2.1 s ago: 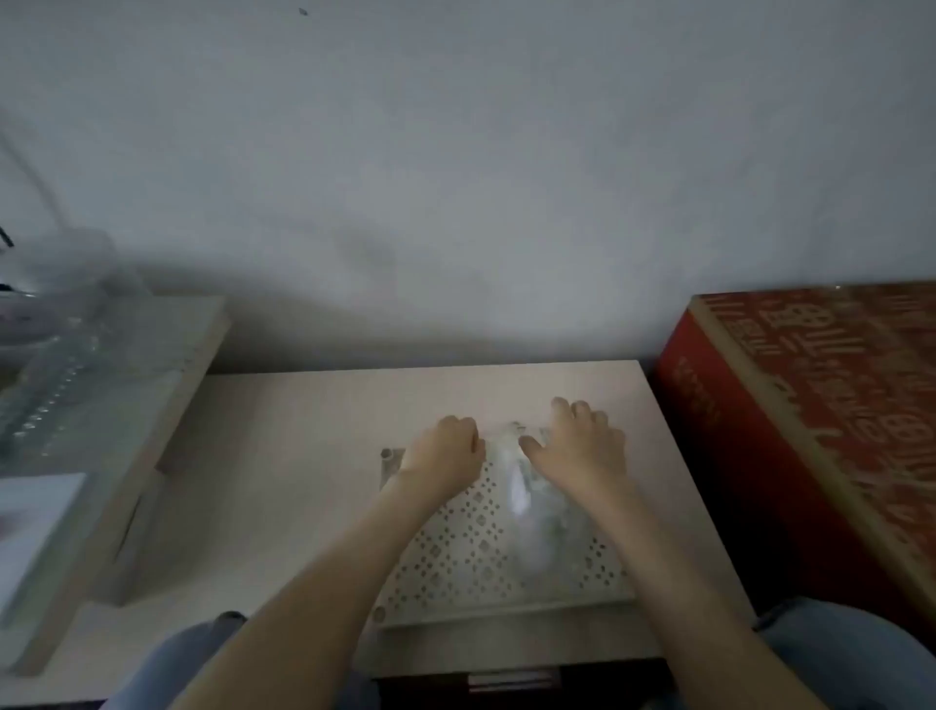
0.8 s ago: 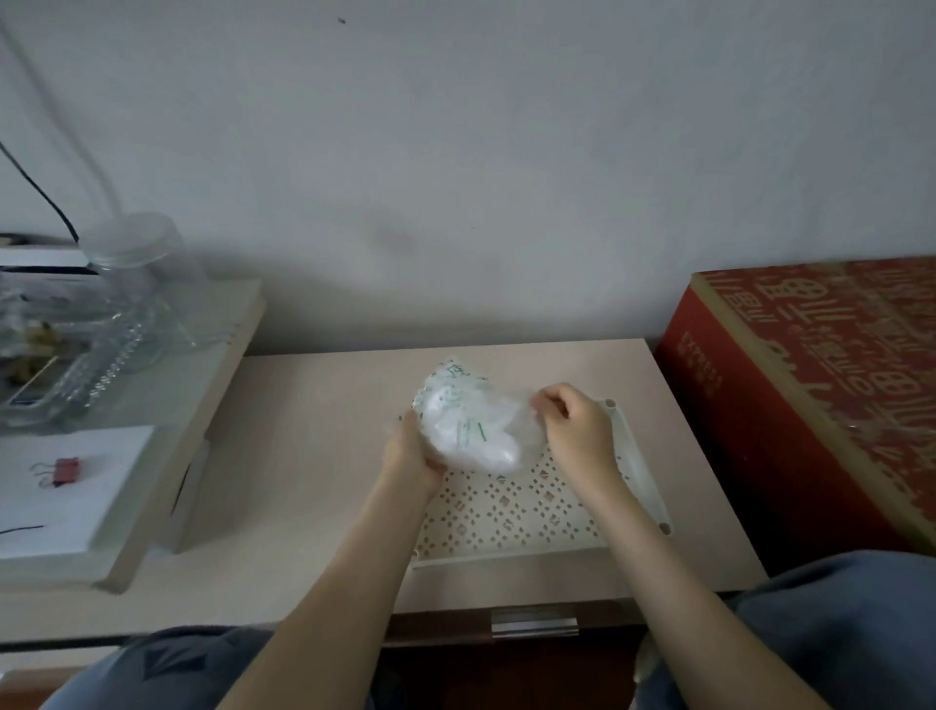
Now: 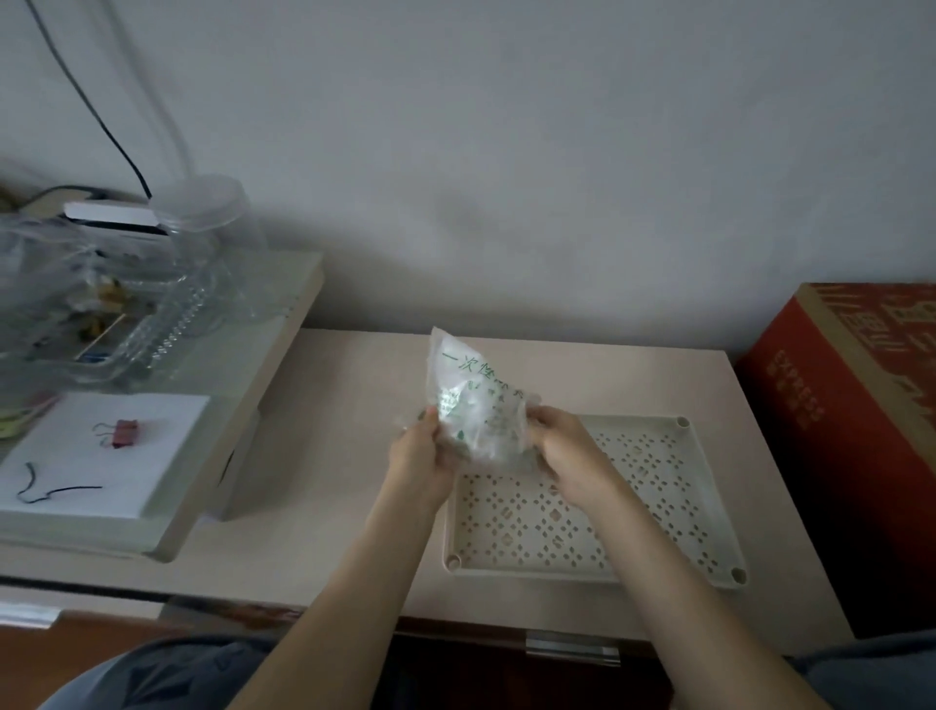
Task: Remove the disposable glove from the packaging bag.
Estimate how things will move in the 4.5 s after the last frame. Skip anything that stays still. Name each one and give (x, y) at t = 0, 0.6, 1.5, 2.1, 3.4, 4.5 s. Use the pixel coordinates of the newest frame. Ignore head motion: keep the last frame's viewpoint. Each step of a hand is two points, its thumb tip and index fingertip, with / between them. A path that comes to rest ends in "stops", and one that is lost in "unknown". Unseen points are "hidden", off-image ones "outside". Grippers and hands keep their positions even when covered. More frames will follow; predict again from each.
clear packaging bag with green print: (475, 403) (467, 395) (342, 456) (361, 442) stops
stack of disposable plastic gloves: hidden (514, 418) (489, 433) (571, 446) (543, 457) (522, 469)
left hand: (438, 414)/(452, 411) (424, 387)/(438, 400) (401, 419)/(397, 389) (493, 416)/(509, 423) (513, 444)/(509, 441) (476, 448)/(481, 453)
right hand: (512, 414)/(498, 420) (525, 412)/(515, 422) (507, 431)/(498, 441) (567, 453)/(571, 455) (647, 408)/(588, 438) (578, 418)/(571, 423)

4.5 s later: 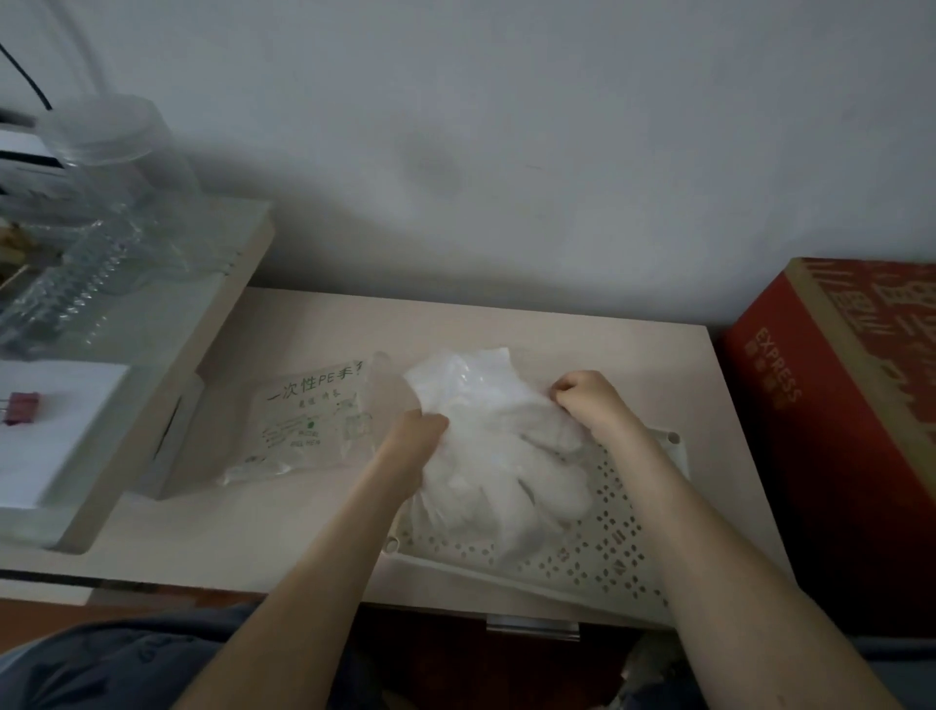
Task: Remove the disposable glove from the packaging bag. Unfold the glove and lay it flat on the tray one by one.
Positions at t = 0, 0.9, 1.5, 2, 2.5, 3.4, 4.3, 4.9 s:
stack of disposable plastic gloves: (490, 447) (490, 460) (441, 392) (362, 426) (328, 427) (314, 443) stops
clear disposable glove: hidden hidden hidden (503, 478) (497, 432) (514, 433) (529, 467) (617, 439)
left hand: (441, 425)/(447, 430) (458, 420)/(466, 431) (397, 373)/(407, 370) (319, 434)/(320, 426) (286, 451)/(210, 432) (432, 403)/(430, 415) (477, 419)/(433, 387) (527, 466)/(525, 418)
right hand: (552, 394)/(544, 399) (522, 412)/(536, 411) (512, 369)/(514, 384) (495, 412)/(492, 428) (518, 361)/(515, 383) (597, 405)/(596, 395) (564, 488)/(567, 480) (732, 423)/(716, 408)

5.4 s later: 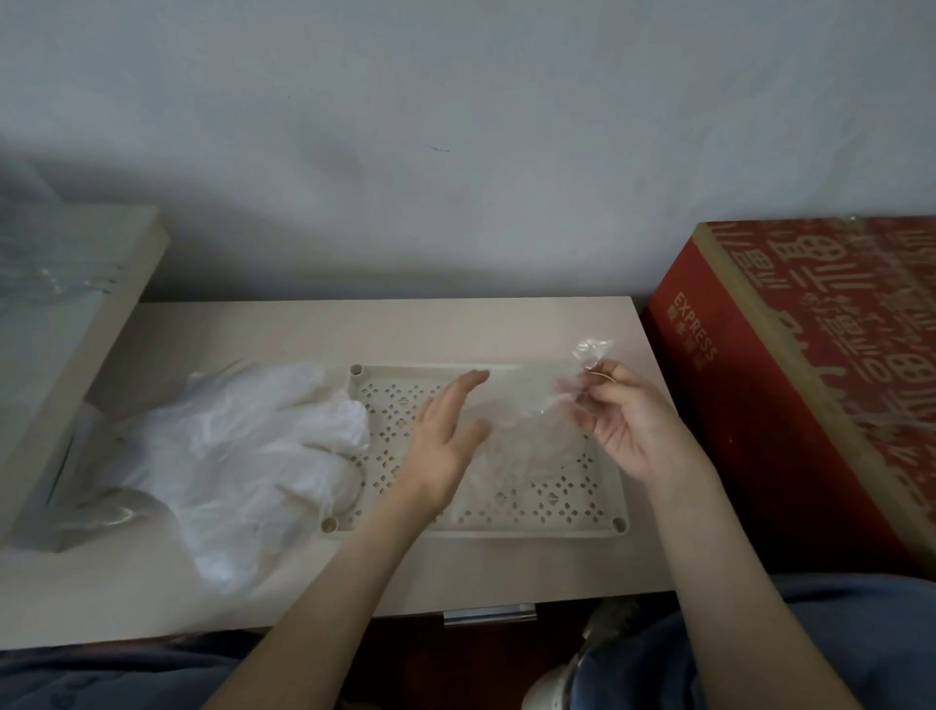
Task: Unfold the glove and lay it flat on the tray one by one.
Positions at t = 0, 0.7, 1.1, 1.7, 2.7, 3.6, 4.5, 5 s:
clear disposable glove: (529, 410) (485, 427) (491, 453) (491, 466) (506, 464) (478, 456) (607, 340) (532, 416)
left hand: (493, 417)/(491, 368) (483, 412)/(496, 392) (427, 409)/(446, 417) (420, 412)/(390, 379) (467, 444)/(450, 401) (449, 496)/(450, 403) (469, 434)/(478, 395) (480, 461)/(465, 401)
right hand: (581, 391)/(582, 368) (515, 395)/(500, 396) (530, 440)/(532, 381) (544, 438)/(532, 438) (548, 441)/(548, 420) (503, 471)/(487, 448) (643, 343)/(620, 350) (580, 412)/(570, 420)

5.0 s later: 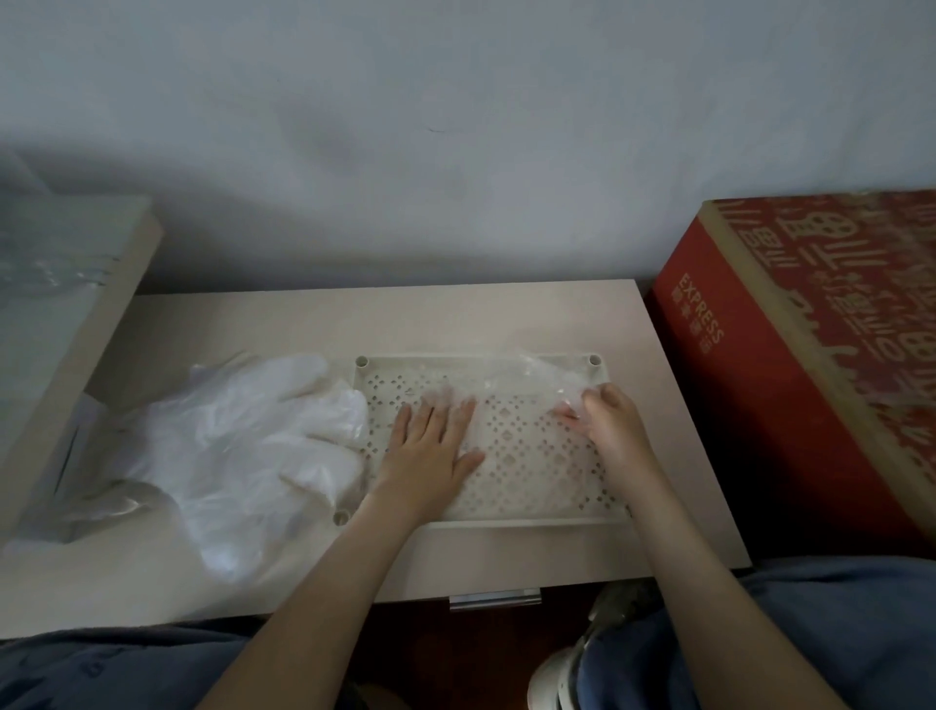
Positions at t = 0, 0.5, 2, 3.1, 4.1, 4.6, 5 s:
clear disposable glove: (534, 403) (544, 411) (485, 409) (490, 383) (474, 441) (470, 429) (459, 459)
left hand: (481, 448)/(467, 389) (455, 460)/(442, 399) (474, 494)/(456, 481) (454, 395)/(457, 369) (412, 406)/(407, 424) (422, 397)/(420, 400) (428, 397)/(421, 396)
right hand: (583, 398)/(572, 406) (592, 398)/(580, 393) (534, 407)/(516, 403) (523, 433)/(500, 379) (518, 409)/(511, 403) (529, 398)/(527, 342) (513, 432)/(490, 420)

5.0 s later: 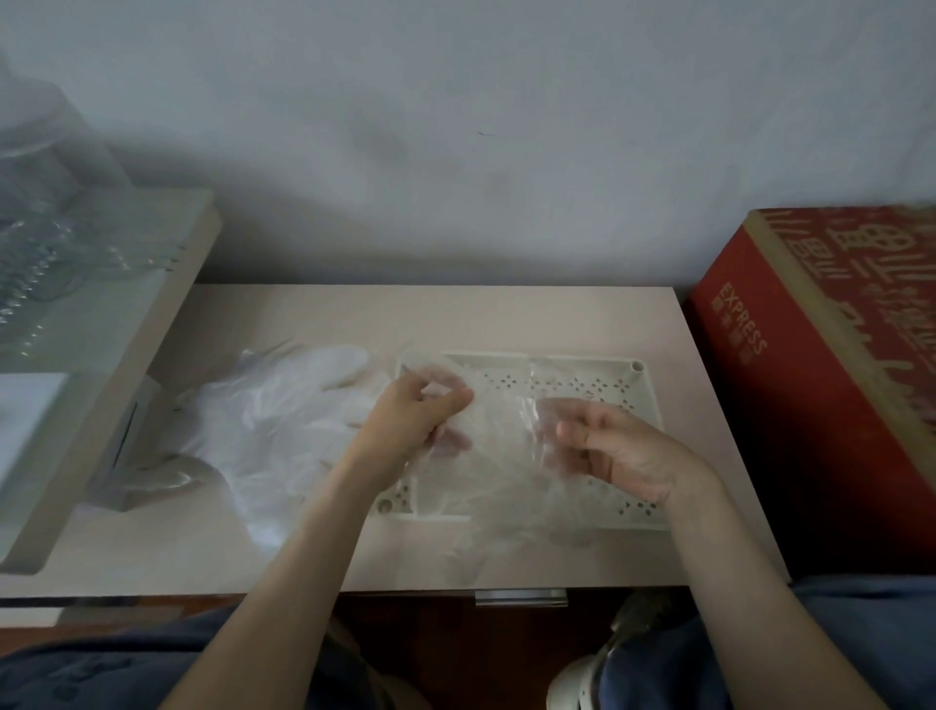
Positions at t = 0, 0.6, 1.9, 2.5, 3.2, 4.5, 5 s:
clear disposable glove: (497, 454) (541, 455) (554, 367) (548, 407) (518, 547) (512, 472) (528, 458)
left hand: (468, 391)/(462, 390) (467, 455)/(464, 432) (506, 420)/(514, 352) (525, 418)/(522, 447) (499, 481)/(497, 503) (456, 404)/(474, 423) (484, 457)/(467, 464)
right hand: (553, 429)/(529, 417) (590, 404)/(590, 404) (617, 314)/(630, 251) (586, 393)/(581, 283) (515, 427)/(502, 412) (563, 387)/(557, 384) (597, 397)/(596, 409)

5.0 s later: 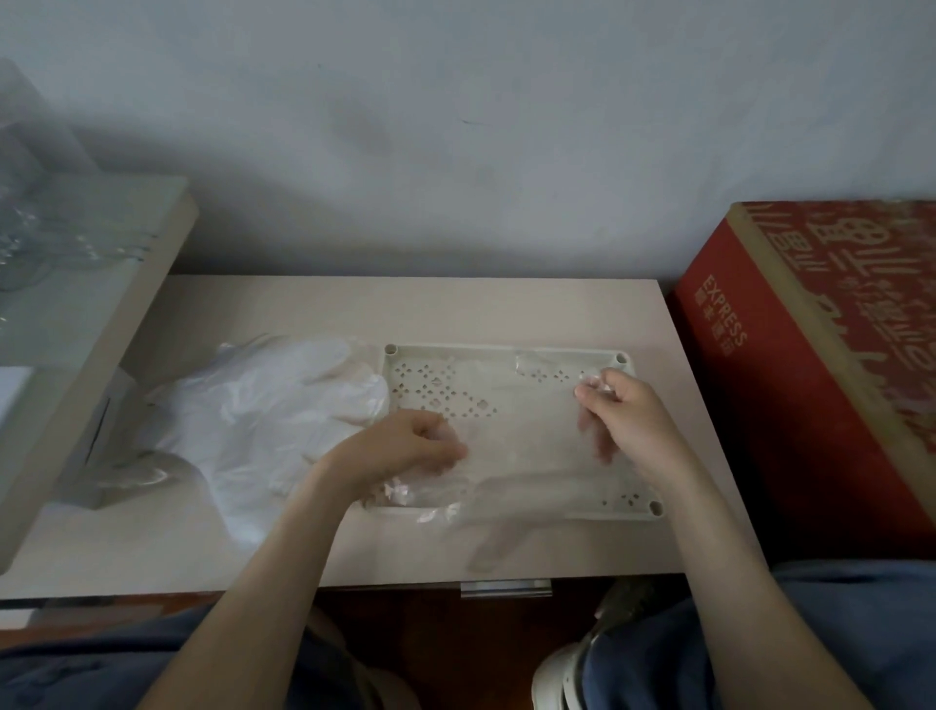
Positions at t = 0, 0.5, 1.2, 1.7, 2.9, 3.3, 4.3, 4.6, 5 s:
clear disposable glove: (512, 451) (516, 432) (525, 421) (536, 428) (487, 437) (437, 484) (437, 484) hidden hidden
clear disposable glove: hidden hidden hidden hidden hidden hidden (385, 395) (433, 415) (463, 433)
left hand: (468, 450)/(451, 457) (440, 413)/(439, 424) (437, 393)/(432, 396) (507, 453)/(501, 400) (463, 409)/(442, 382) (334, 431)/(310, 401) (363, 346)/(408, 336) (453, 361)/(454, 354) (404, 332)/(481, 360)
right hand: (581, 389)/(580, 401) (597, 397)/(590, 412) (604, 390)/(604, 399) (587, 397)/(599, 400) (535, 402)/(549, 361) (367, 407)/(357, 356) (512, 363)/(461, 358) (530, 342)/(455, 373) (535, 380)/(529, 375)

